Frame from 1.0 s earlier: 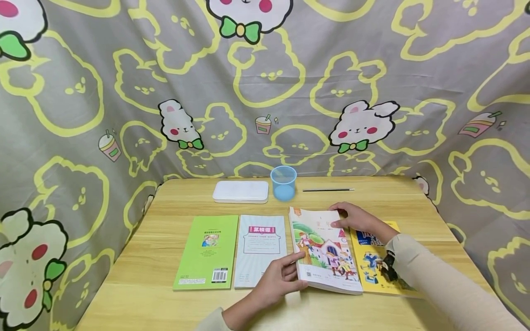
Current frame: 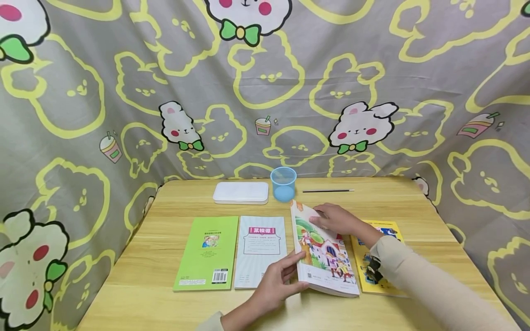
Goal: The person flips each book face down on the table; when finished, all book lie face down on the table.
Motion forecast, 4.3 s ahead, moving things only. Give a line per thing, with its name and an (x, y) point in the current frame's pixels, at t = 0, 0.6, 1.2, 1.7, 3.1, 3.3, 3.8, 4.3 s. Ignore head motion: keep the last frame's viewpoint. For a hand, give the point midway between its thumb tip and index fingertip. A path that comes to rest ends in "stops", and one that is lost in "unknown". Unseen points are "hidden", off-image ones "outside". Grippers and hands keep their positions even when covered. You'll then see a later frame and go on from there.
thick cream book with colorful illustrated cover: (323, 246) (319, 246) (308, 245) (300, 242) (303, 239) (304, 239) (308, 240) (311, 243)
left hand: (309, 270) (311, 268) (311, 265) (307, 264) (311, 254) (314, 255) (323, 258) (327, 263)
right hand: (312, 215) (298, 203) (294, 197) (292, 193) (304, 195) (307, 197) (313, 200) (316, 203)

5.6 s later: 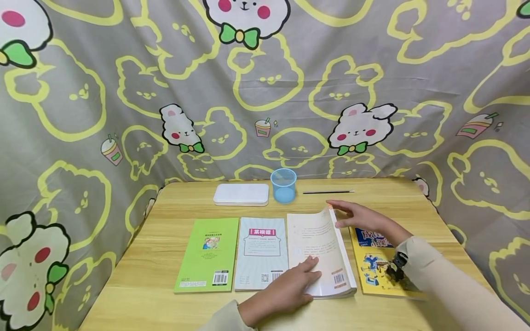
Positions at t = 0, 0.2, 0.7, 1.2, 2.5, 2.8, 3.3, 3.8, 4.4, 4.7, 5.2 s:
right hand: (333, 213) (336, 215) (340, 216) (344, 219) (341, 225) (341, 224) (355, 224) (371, 226) (388, 229) stops

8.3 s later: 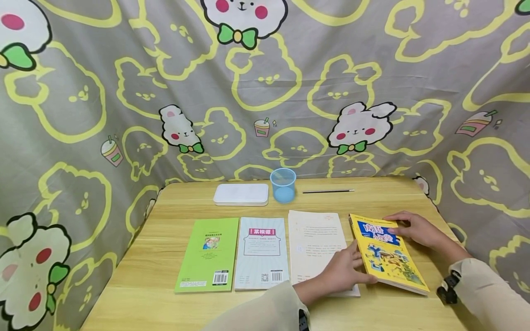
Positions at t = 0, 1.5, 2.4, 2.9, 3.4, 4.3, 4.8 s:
yellow book: (387, 251) (385, 249) (378, 244) (374, 241) (369, 239) (369, 238) (375, 242)
left hand: (370, 259) (374, 256) (376, 253) (381, 250) (381, 249) (384, 254) (382, 270)
right hand: (388, 225) (386, 223) (374, 213) (365, 204) (364, 200) (371, 200) (382, 203)

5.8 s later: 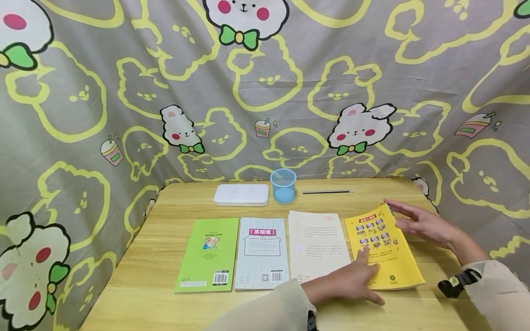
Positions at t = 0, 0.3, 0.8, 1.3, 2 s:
right hand: (393, 213) (396, 217) (395, 222) (393, 225) (392, 227)

